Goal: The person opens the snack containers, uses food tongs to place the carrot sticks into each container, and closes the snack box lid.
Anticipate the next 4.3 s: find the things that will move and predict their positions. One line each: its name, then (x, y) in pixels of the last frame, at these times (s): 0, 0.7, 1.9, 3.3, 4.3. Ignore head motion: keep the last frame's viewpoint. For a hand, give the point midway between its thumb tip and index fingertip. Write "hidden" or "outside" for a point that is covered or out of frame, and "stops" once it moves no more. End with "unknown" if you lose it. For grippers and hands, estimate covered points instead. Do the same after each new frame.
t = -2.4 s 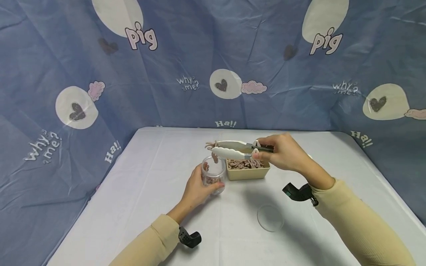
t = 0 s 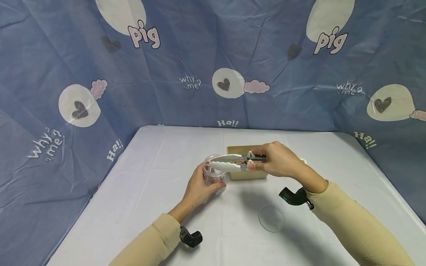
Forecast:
white and gray food tongs: (243, 162) (245, 159) (269, 156) stops
right hand: (244, 165) (248, 161) (271, 158) stops

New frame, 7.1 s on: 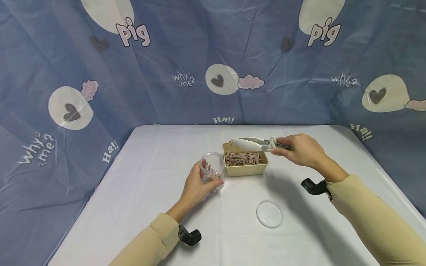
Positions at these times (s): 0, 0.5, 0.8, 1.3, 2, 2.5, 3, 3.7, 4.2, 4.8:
white and gray food tongs: (264, 145) (258, 143) (251, 147) (243, 154) (241, 157) (267, 154) (271, 145) (260, 147) (282, 134) (245, 149)
beige rectangular snack box: (245, 160) (245, 160) (245, 160) (245, 160) (245, 160) (245, 160) (245, 158) (244, 149) (249, 153) (232, 150)
bunch of brownish snack sticks: (232, 142) (221, 142) (214, 147) (209, 158) (211, 168) hidden hidden hidden hidden hidden
right hand: (269, 146) (265, 144) (258, 147) (248, 155) (246, 157) (271, 156) (272, 150) (262, 150) (283, 140) (248, 149)

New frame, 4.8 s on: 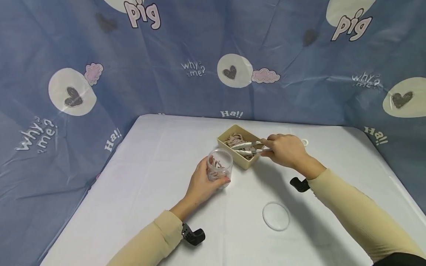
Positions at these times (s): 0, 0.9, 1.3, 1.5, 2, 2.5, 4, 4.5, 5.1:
white and gray food tongs: (254, 147) (278, 143) (273, 144) (271, 144) (272, 145) (269, 146) (280, 140) (284, 139) (286, 137)
beige rectangular snack box: (241, 147) (255, 146) stops
bunch of brownish snack sticks: hidden hidden hidden hidden hidden (247, 141) (250, 133) (252, 129) (251, 126)
right hand: (258, 147) (282, 146) (276, 148) (274, 148) (274, 149) (275, 152) (285, 148) (288, 147) (290, 145)

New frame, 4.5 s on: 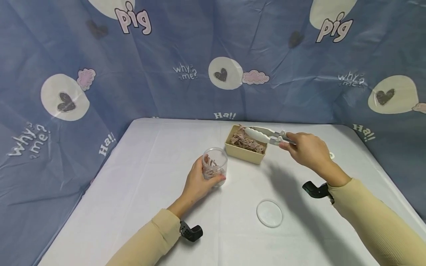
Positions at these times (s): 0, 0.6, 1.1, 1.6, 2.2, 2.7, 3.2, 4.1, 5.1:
white and gray food tongs: (274, 137) (276, 136) (277, 137) (277, 138) (274, 137) (266, 139) (259, 143) (249, 155) (257, 145)
bunch of brownish snack sticks: (243, 129) (243, 126) (244, 127) (243, 129) (240, 129) (228, 130) (219, 136) (211, 154) (215, 163)
right hand: (278, 145) (280, 144) (280, 146) (280, 145) (278, 143) (271, 144) (264, 147) (255, 158) (263, 149)

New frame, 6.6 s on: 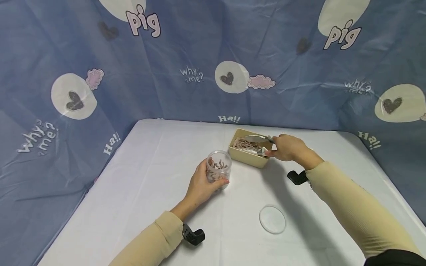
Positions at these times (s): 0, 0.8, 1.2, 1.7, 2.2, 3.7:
white and gray food tongs: (262, 146) (263, 147) (265, 147) (265, 148) (267, 147) (275, 145)
bunch of brownish snack sticks: hidden hidden hidden (241, 143) (240, 139) (248, 133)
right hand: (266, 150) (268, 153) (270, 154) (271, 154) (274, 153) (280, 153)

